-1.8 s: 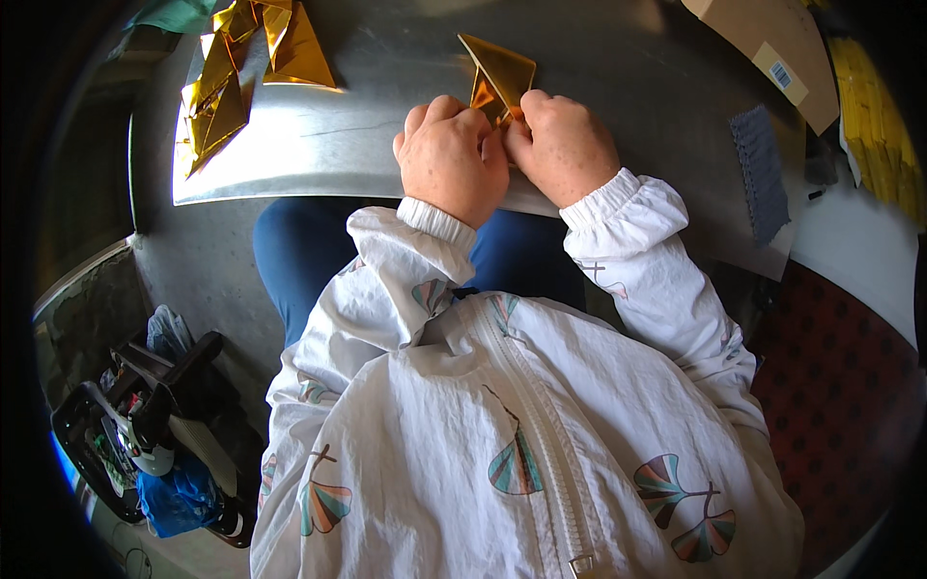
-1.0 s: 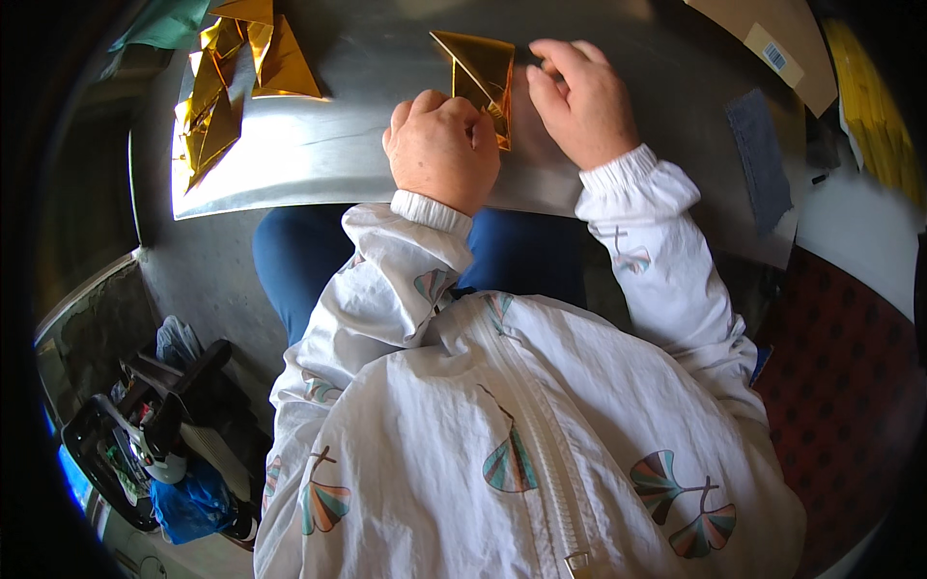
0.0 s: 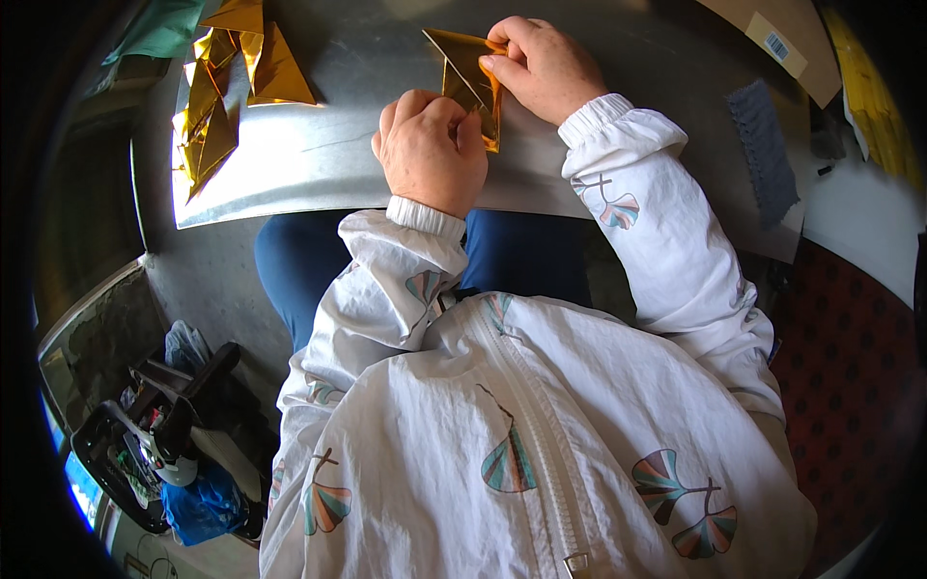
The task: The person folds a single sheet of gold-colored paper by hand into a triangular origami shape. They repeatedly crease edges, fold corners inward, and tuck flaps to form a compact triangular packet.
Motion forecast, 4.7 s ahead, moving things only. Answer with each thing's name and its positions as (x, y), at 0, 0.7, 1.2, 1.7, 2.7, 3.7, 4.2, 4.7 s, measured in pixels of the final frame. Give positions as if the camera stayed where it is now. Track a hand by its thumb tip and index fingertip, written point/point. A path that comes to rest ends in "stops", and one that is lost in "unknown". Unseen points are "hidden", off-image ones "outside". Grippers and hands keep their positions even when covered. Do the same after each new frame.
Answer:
gold foil origami paper: (472, 83) (470, 78) (468, 88) (467, 88) (461, 83) (455, 80) (445, 82) (446, 81)
left hand: (467, 122)/(462, 119) (476, 116)/(460, 114) (446, 162)/(426, 124) (445, 152)/(423, 122) (450, 130)/(446, 123) (447, 144)/(436, 122) (442, 134)/(435, 125) (442, 130)/(432, 129)
right hand: (488, 55)/(496, 42) (478, 81)/(497, 40) (480, 88)/(498, 47) (483, 89)/(502, 50) (490, 92)/(496, 49) (478, 106)/(484, 57) stops

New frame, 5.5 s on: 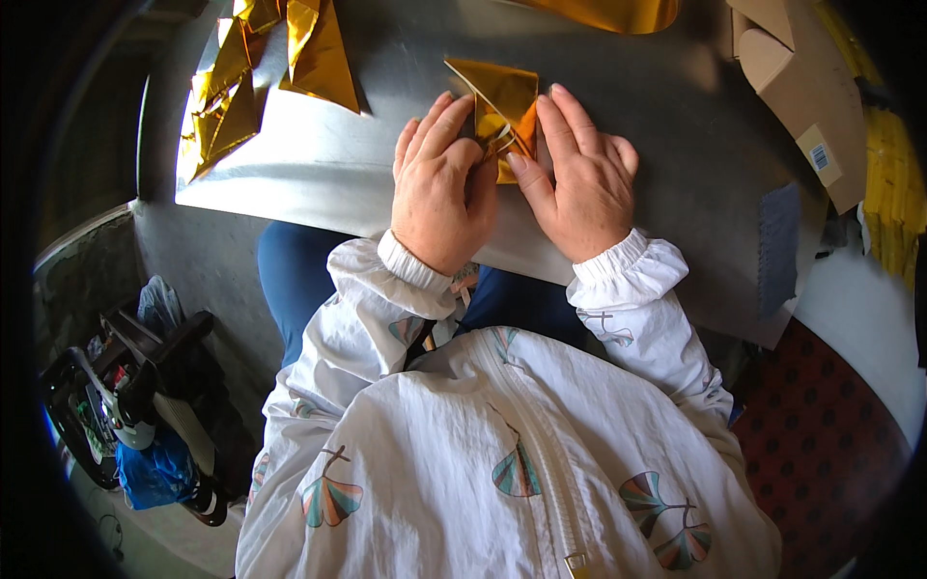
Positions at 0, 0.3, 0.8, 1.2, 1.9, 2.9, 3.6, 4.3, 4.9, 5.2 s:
gold foil origami paper: (504, 117) (508, 139) (508, 175) (499, 203) (495, 231) (505, 298) (503, 297) (476, 234) (476, 218) (486, 193)
left hand: (483, 162)/(478, 160) (458, 166)/(454, 164) (448, 186)/(443, 148) (419, 214)/(450, 183) (414, 216)/(443, 197) (455, 252)/(477, 256) (471, 262)/(471, 268) (452, 211)/(450, 216) (446, 192)/(445, 196) (464, 160)/(459, 165)
right hand: (518, 158)/(546, 103) (523, 116)/(544, 82) (550, 165)/(526, 156) (544, 190)/(512, 182) (553, 224)/(506, 202) (491, 257)/(492, 262) (486, 257)/(480, 258) (496, 264)/(502, 254) (493, 257)/(498, 257) (507, 221)/(508, 216)

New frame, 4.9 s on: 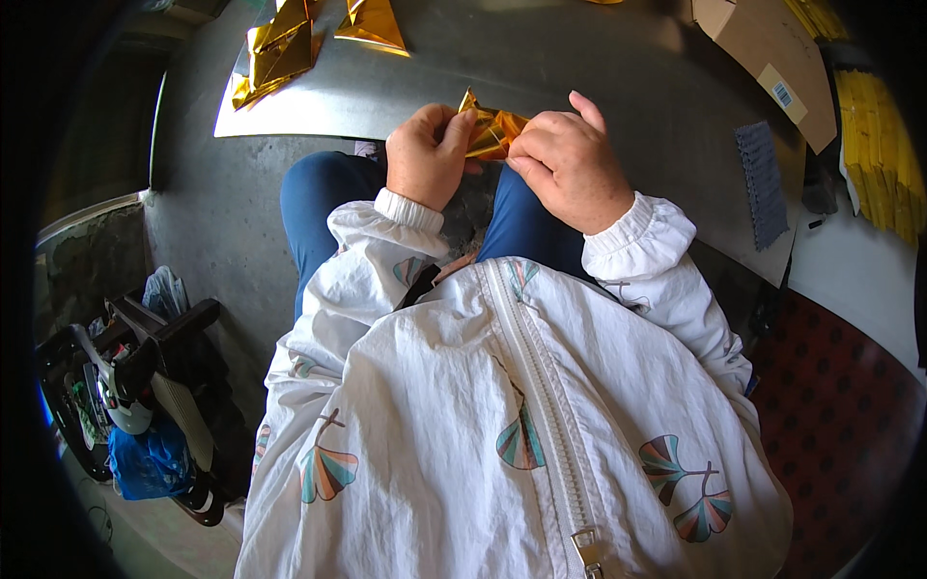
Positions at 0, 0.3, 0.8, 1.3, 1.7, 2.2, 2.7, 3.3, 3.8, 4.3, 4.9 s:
gold foil origami paper: (497, 132) (504, 116) (523, 102) (516, 91) (510, 91) (507, 96) (525, 98) (560, 94) (565, 94) (558, 90) (545, 93)
left hand: (471, 112)/(468, 123) (486, 91)/(479, 102) (510, 82)/(498, 88) (503, 77)/(492, 81) (494, 78)/(485, 85) (502, 108)/(500, 100) (498, 109)/(491, 104) (530, 104)/(519, 93) (522, 112)/(513, 88) (538, 107)/(530, 95) (509, 76)/(510, 86)
right hand: (513, 158)/(517, 159) (523, 133)/(523, 131) (541, 107)/(539, 107) (521, 114)/(534, 114) (515, 102)/(535, 107) (516, 104)/(527, 108) (564, 85)/(568, 55) (551, 128)/(546, 89) (553, 124)/(549, 86) (559, 103)/(543, 86) (570, 91)/(526, 92)

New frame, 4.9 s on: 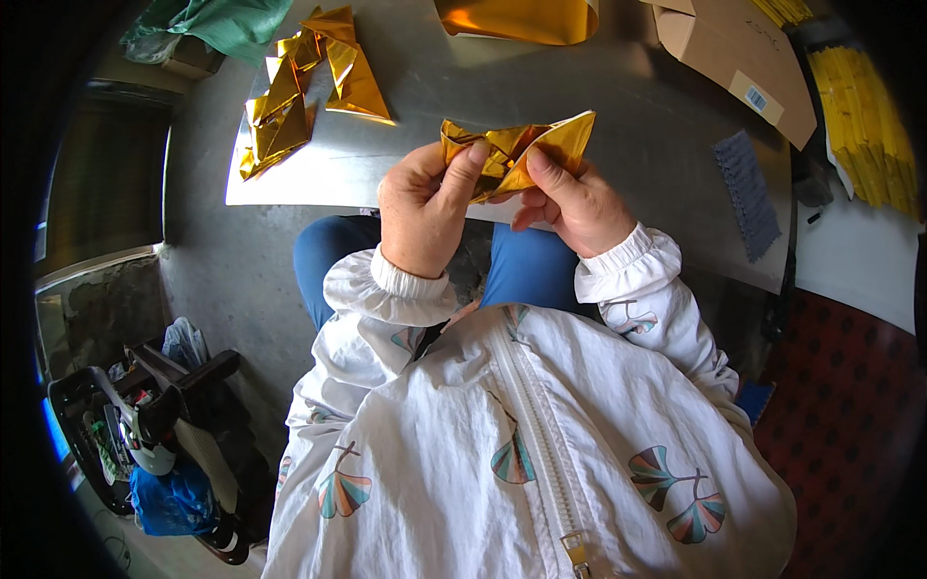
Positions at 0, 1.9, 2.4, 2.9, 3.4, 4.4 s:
gold foil origami paper: (516, 155) (493, 158) (498, 164) (494, 170) (497, 174) (504, 181)
left hand: (480, 145)/(485, 151) (498, 176)/(490, 173) (507, 186)/(500, 179) (498, 188)/(493, 180) (495, 185)/(491, 180) (489, 174)/(489, 183)
right hand: (536, 151)/(500, 154) (545, 136)/(497, 155) (557, 135)/(527, 140) (553, 135)/(525, 146) (548, 146)/(522, 157) (511, 170)/(497, 169)

